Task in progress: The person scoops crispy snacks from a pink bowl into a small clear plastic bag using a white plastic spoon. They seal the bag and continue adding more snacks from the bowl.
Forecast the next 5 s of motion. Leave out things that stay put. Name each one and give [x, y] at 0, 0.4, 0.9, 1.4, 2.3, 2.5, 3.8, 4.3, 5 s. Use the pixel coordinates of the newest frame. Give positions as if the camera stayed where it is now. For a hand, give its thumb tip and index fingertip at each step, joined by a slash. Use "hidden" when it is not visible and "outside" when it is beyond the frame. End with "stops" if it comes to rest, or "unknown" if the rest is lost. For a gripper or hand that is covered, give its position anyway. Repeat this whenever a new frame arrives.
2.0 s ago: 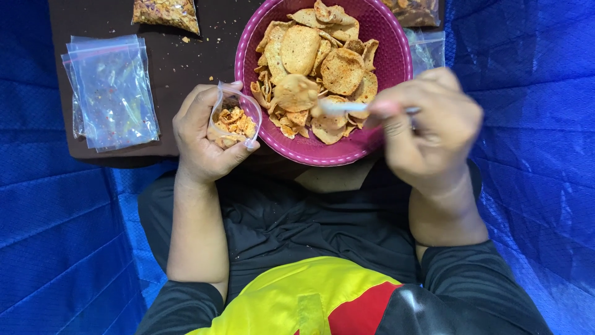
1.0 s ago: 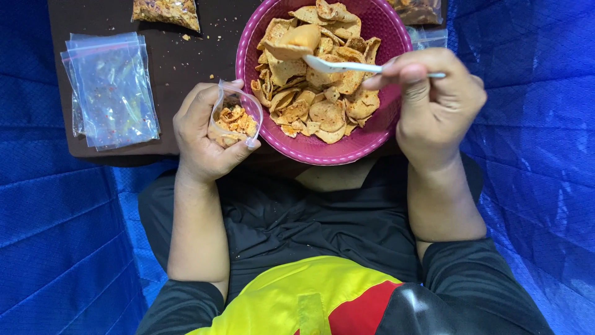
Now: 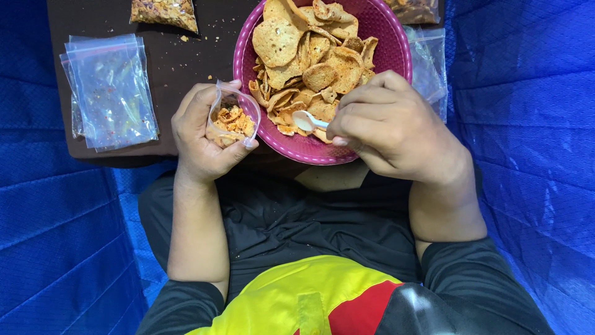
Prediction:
white plastic spoon: [322, 125] [320, 123] [321, 119] [312, 113] [319, 104] [278, 117] [327, 133] [315, 126] [327, 123]
left hand: [256, 138]/[234, 88] [255, 139]/[234, 89] [255, 140]/[233, 90] [256, 139]/[235, 89] [262, 156]/[230, 94] [262, 155]/[231, 90] [261, 150]/[234, 88] stops
right hand: [333, 135]/[338, 135] [352, 130]/[329, 129] [347, 129]/[335, 116] [344, 119]/[324, 110] [349, 106]/[338, 102] [317, 133]/[304, 125] [358, 141]/[337, 142] [342, 147]/[330, 131] [352, 119]/[335, 116]

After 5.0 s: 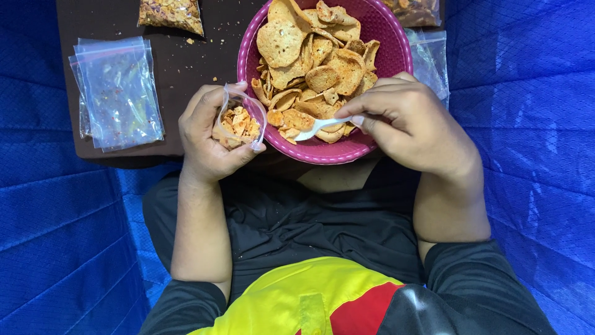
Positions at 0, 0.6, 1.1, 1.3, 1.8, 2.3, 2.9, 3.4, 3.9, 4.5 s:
white plastic spoon: [329, 123] [334, 109] [332, 112] [333, 111] [347, 73] [335, 117] [322, 123] [327, 115] [331, 114] [331, 119]
right hand: [354, 118]/[337, 116] [361, 105]/[343, 100] [364, 117]/[342, 112] [367, 114]/[344, 112] [376, 87]/[361, 81] [356, 122]/[352, 121] [343, 121]/[331, 121] [352, 108]/[336, 111] [359, 105]/[344, 109] [348, 125]/[344, 121]

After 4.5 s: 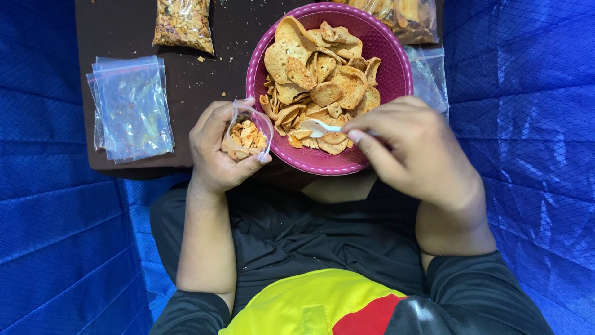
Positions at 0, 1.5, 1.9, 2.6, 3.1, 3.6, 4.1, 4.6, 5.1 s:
white plastic spoon: [335, 129] [345, 134] [351, 144] [370, 140] stops
small clear zip bag of snacks: [246, 137] [251, 171] [259, 184] [301, 219] [311, 225] [366, 238] [373, 238] [356, 158] [299, 127]
left hand: [272, 156]/[248, 107] [286, 182]/[242, 139] [296, 192]/[249, 152] [348, 254]/[260, 159] [350, 242]/[300, 192] [394, 266]/[349, 204] [385, 247]/[369, 227] [363, 196]/[355, 163] [298, 159]/[282, 136]
right hand: [351, 135]/[348, 131] [381, 163]/[359, 147] [383, 188]/[366, 178] [322, 264]/[314, 185] [326, 261]/[302, 173] [367, 255]/[344, 234] [378, 265]/[348, 232] [345, 193]/[349, 118] [300, 171]/[311, 93]

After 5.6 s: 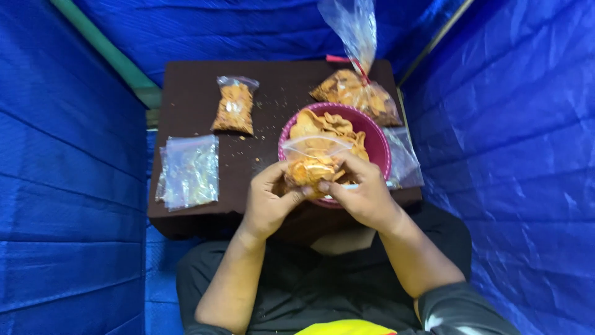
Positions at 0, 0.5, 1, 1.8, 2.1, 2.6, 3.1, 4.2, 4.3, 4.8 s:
small clear zip bag of snacks: [314, 167] [309, 180] [309, 192] [314, 194] [314, 195] [311, 196] [313, 199] [304, 185] [305, 182] [301, 179]
left hand: [319, 190]/[310, 171] [314, 188]/[309, 168] [314, 194]/[310, 175] [317, 193]/[313, 179] [314, 196]/[309, 183] [311, 193]/[309, 182] [313, 195]/[311, 184] [301, 192]/[296, 164] [303, 194]/[297, 156] [295, 188]/[288, 168]
right hand: [317, 182]/[324, 165] [318, 191]/[324, 164] [320, 195]/[322, 170] [319, 198]/[322, 179] [319, 199]/[322, 179] [318, 201]/[320, 179] [319, 203]/[322, 187] [314, 202]/[321, 167] stops

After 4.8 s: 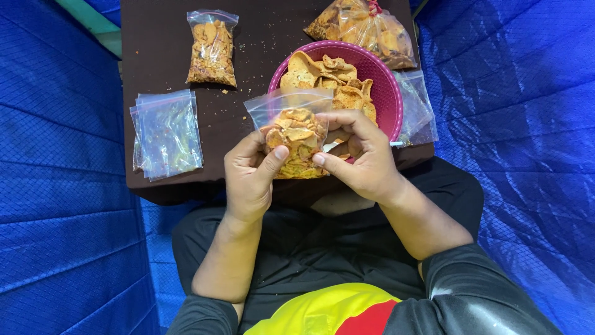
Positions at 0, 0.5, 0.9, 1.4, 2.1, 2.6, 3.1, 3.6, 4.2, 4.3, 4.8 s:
left hand: [287, 145]/[279, 122] [288, 149]/[275, 131] [287, 148]/[279, 135] [309, 165]/[291, 130] [321, 169]/[287, 104] [305, 159]/[268, 97] [308, 167]/[268, 98] [294, 151]/[272, 103] [282, 145]/[272, 111] [292, 152]/[275, 113] [311, 167]/[279, 107]
right hand: [313, 158]/[319, 114] [311, 160]/[317, 116] [310, 161]/[316, 115] [314, 160]/[322, 108] [322, 147]/[324, 106] [323, 145]/[324, 105] [319, 150]/[327, 97] [314, 157]/[321, 104] [309, 161]/[312, 110] [308, 161]/[313, 110] [313, 154]/[319, 107]

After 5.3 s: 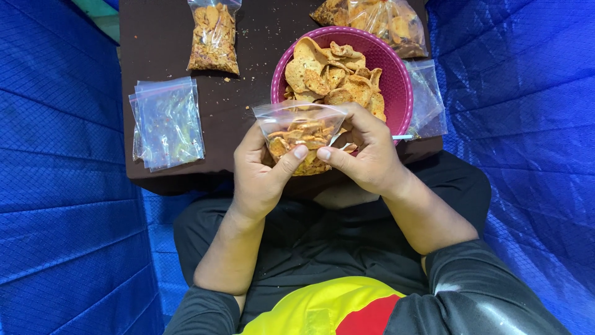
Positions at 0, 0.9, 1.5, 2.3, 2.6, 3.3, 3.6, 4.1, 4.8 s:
small clear zip bag of snacks: [299, 139] [302, 143] [306, 146] [341, 137] [336, 153] [394, 179] [398, 193] [402, 202] [403, 202]
left hand: [302, 147]/[291, 122] [305, 146]/[296, 124] [316, 148]/[304, 116] [352, 157]/[312, 92] [353, 172]/[325, 135] [418, 206]/[390, 145] [423, 200]/[406, 160] [431, 216]/[418, 180] [424, 210]/[405, 158]
right hand: [315, 153]/[319, 116] [315, 152]/[314, 124] [314, 155]/[317, 115] [359, 169]/[359, 120] [364, 187]/[365, 96] [385, 178]/[376, 145] [385, 196]/[373, 154] [393, 208]/[379, 165] [397, 212]/[381, 167]

